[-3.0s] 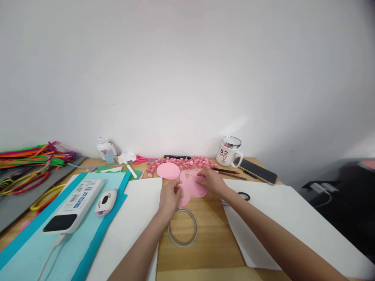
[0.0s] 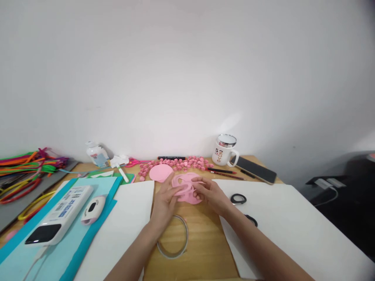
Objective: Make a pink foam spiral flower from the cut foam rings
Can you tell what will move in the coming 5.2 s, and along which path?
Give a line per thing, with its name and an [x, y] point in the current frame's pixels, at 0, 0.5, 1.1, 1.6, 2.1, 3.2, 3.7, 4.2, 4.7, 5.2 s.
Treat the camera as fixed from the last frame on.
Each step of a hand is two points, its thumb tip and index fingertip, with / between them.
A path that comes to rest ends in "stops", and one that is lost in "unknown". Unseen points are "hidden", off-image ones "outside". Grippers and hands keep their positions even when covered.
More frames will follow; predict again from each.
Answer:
pink foam spiral: [184, 190] [183, 196] [183, 202] [182, 211] [182, 208] [187, 206] stops
left hand: [180, 193]/[187, 189] [185, 189]/[188, 192] [181, 189]/[181, 187] [185, 192]/[185, 192] [184, 190]/[182, 193] [189, 192]/[187, 193] stops
right hand: [195, 185]/[192, 182] [193, 191]/[189, 183] [190, 193]/[189, 187] [188, 198]/[189, 198] [189, 197]/[188, 194] [194, 194]/[189, 192] stops

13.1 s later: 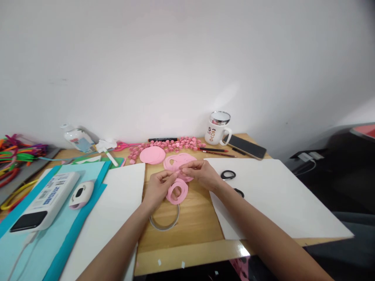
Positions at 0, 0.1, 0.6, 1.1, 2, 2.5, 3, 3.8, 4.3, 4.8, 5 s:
pink foam spiral: [178, 190] [177, 190] [178, 189] [177, 189] [176, 189] [175, 185] [181, 180] stops

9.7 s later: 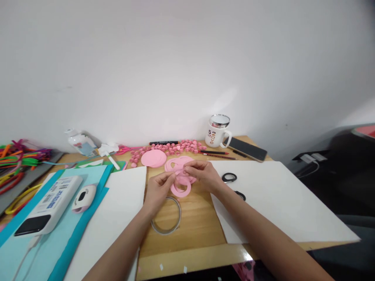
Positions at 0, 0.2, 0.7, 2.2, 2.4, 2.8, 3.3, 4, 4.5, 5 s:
left hand: [178, 175]/[180, 182] [178, 175]/[180, 181] [177, 175]/[179, 180] [178, 176]/[181, 181] [180, 177]/[180, 183] [177, 176]/[178, 175] [182, 179]/[183, 175] [181, 179]/[184, 181] [181, 179]/[184, 177] [179, 178]/[182, 173]

